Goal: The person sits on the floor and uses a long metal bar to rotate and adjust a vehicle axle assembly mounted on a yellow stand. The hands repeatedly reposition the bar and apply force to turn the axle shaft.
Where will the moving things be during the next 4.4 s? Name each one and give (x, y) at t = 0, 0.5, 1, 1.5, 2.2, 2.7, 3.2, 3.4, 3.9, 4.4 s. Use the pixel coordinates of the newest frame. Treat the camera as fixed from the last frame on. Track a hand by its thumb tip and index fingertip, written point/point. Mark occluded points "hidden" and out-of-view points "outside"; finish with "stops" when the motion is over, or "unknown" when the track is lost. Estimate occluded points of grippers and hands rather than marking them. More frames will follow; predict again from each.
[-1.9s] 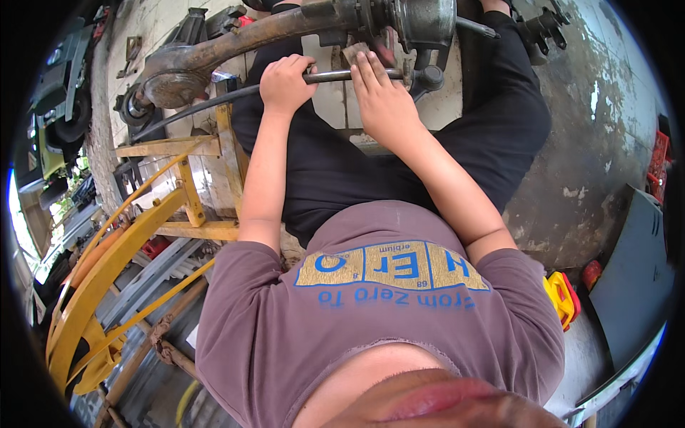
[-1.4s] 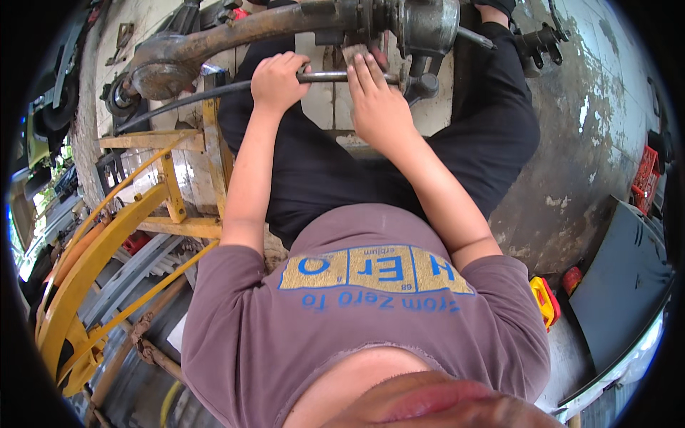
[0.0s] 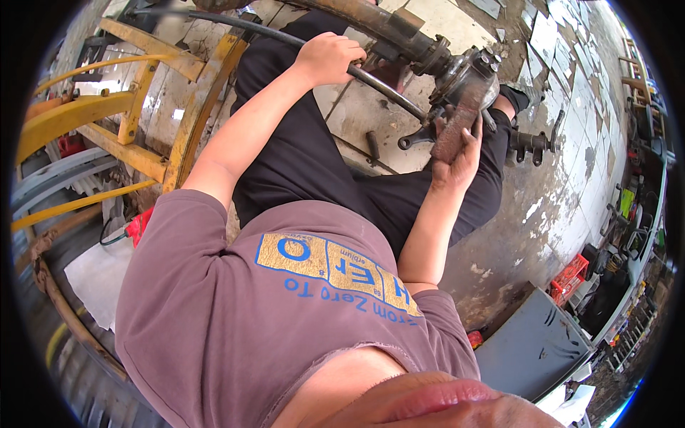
long dark metal tie rod: (287, 39) (291, 36) (290, 33) (299, 35) (303, 46) (302, 49) (297, 47) (291, 47) (288, 44) (284, 42)
brown piece of sandpaper: (457, 124) (424, 102) (484, 134) (443, 127) (435, 121) (409, 115) (403, 109) (399, 107) (392, 96) (387, 90)
left hand: (353, 66)/(357, 60) (352, 65)/(352, 57) (353, 64)/(351, 56) (357, 67)/(353, 63) (354, 79)/(356, 71) (352, 80)/(353, 73) (349, 83)/(352, 72) (349, 79)/(350, 69) (347, 81)/(347, 72) (344, 78)/(344, 68)
right hand: (463, 130)/(474, 109) (418, 128)/(448, 97) (496, 154)/(516, 134) (461, 120)/(466, 102) (426, 123)/(436, 113) (407, 140)/(412, 107) (394, 138)/(406, 108) (388, 137)/(403, 103) (384, 136)/(396, 100) (378, 129)/(388, 95)

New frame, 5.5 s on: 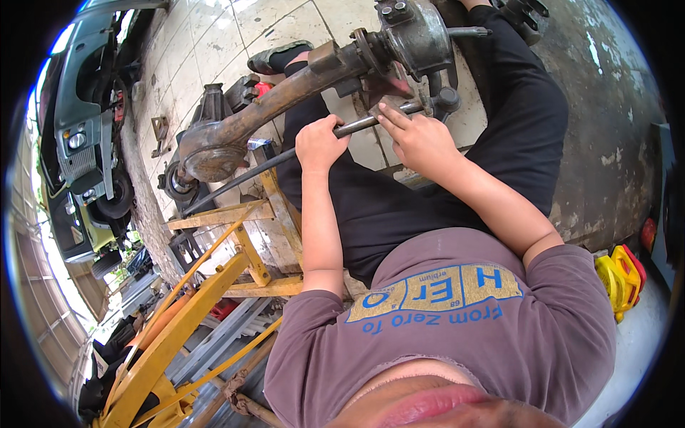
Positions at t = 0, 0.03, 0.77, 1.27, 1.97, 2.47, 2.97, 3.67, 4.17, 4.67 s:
brown piece of sandpaper: (383, 109) (384, 110) (377, 106) (377, 106) (384, 108) (386, 103) (393, 102) (393, 125) (393, 101) (396, 108)
right hand: (403, 143)/(383, 119) (405, 145)/(384, 120) (402, 145)/(378, 116) (402, 144)/(383, 114) (404, 140)/(386, 111) (404, 131)/(388, 102) (404, 122)/(391, 95) (408, 143)/(389, 128) (418, 133)/(399, 112) (417, 147)/(392, 108)

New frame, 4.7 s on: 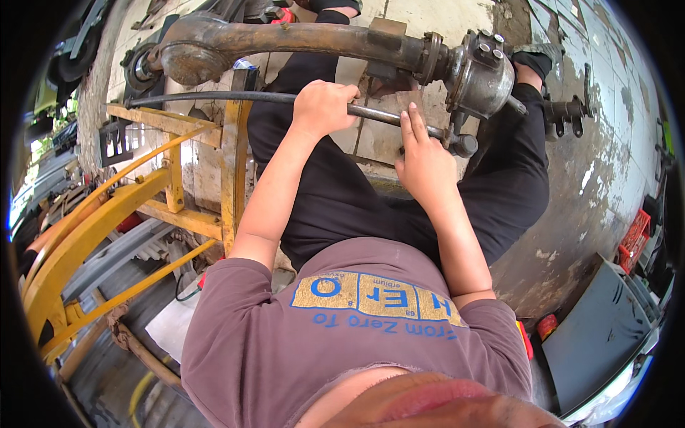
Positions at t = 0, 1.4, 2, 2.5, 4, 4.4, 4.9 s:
brown piece of sandpaper: (410, 118) (409, 106) (405, 102) (409, 103) (403, 107) (403, 109) (407, 105)

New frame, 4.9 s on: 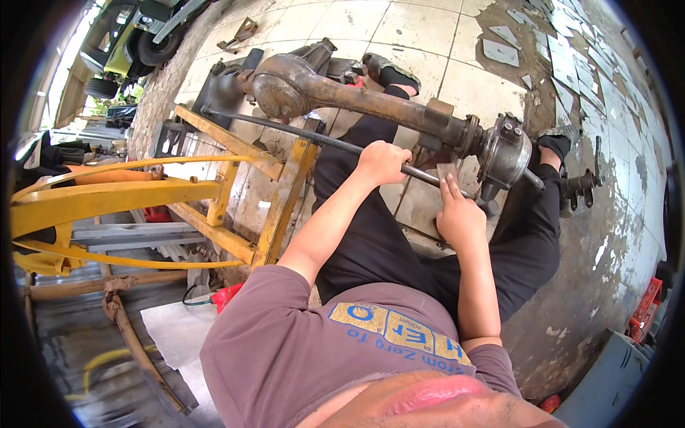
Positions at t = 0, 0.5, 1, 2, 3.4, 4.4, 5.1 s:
right hand: (447, 214)/(446, 182) (445, 213)/(447, 181) (447, 208)/(446, 177) (443, 215)/(440, 185) (438, 211)/(441, 177) (442, 215)/(447, 185) (430, 215)/(444, 182)

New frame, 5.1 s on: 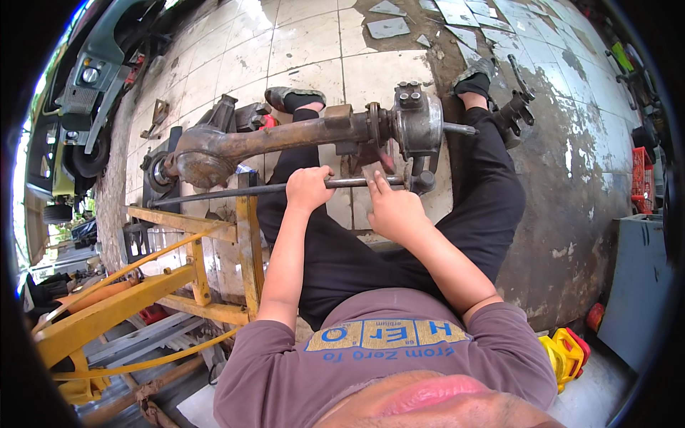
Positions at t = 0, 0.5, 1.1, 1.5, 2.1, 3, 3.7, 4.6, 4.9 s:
brown piece of sandpaper: (374, 172) (373, 167) (366, 170) (372, 168) (366, 168) (373, 164) (371, 166) (376, 174) (405, 137)
right hand: (376, 212)/(375, 176) (379, 206)/(377, 174) (373, 207)/(369, 176) (376, 205)/(373, 171) (376, 208)/(371, 178) (380, 203)/(377, 171) (380, 206)/(376, 173) (395, 206)/(383, 180) (425, 177)/(410, 141)

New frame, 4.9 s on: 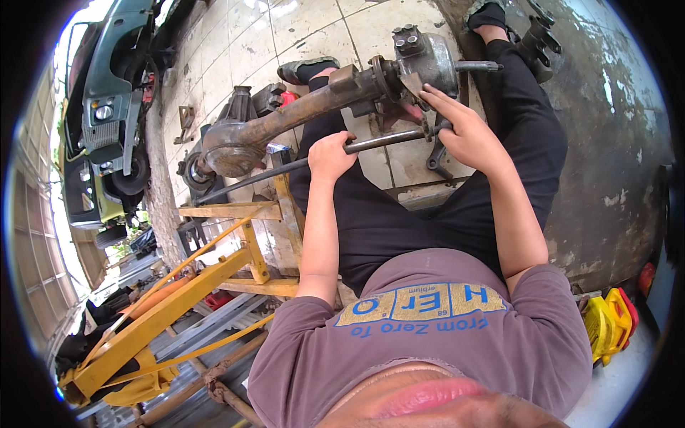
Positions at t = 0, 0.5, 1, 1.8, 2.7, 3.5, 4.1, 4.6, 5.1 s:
long dark metal tie rod: (300, 164) (304, 163) (302, 165) (304, 150) (329, 146) (318, 160) (315, 159) stops
brown piece of sandpaper: (414, 87) (401, 128) (414, 136) (419, 113) (421, 128) (425, 129) (423, 132) (421, 131) (410, 127)
left hand: (354, 147)/(352, 139) (395, 160)/(379, 126) (406, 141)/(399, 132) (385, 112)/(383, 117) (397, 120)/(395, 131) (395, 128)/(390, 132) (393, 127)/(389, 128) (393, 129)/(390, 131) (391, 129)/(385, 131)
right hand: (446, 126)/(420, 90) (433, 146)/(405, 130) (425, 149)/(411, 135) (430, 146)/(416, 114) (437, 164)/(422, 128) (436, 173)/(423, 133) (435, 174)/(420, 133) (434, 174)/(420, 134) (427, 172)/(411, 131)

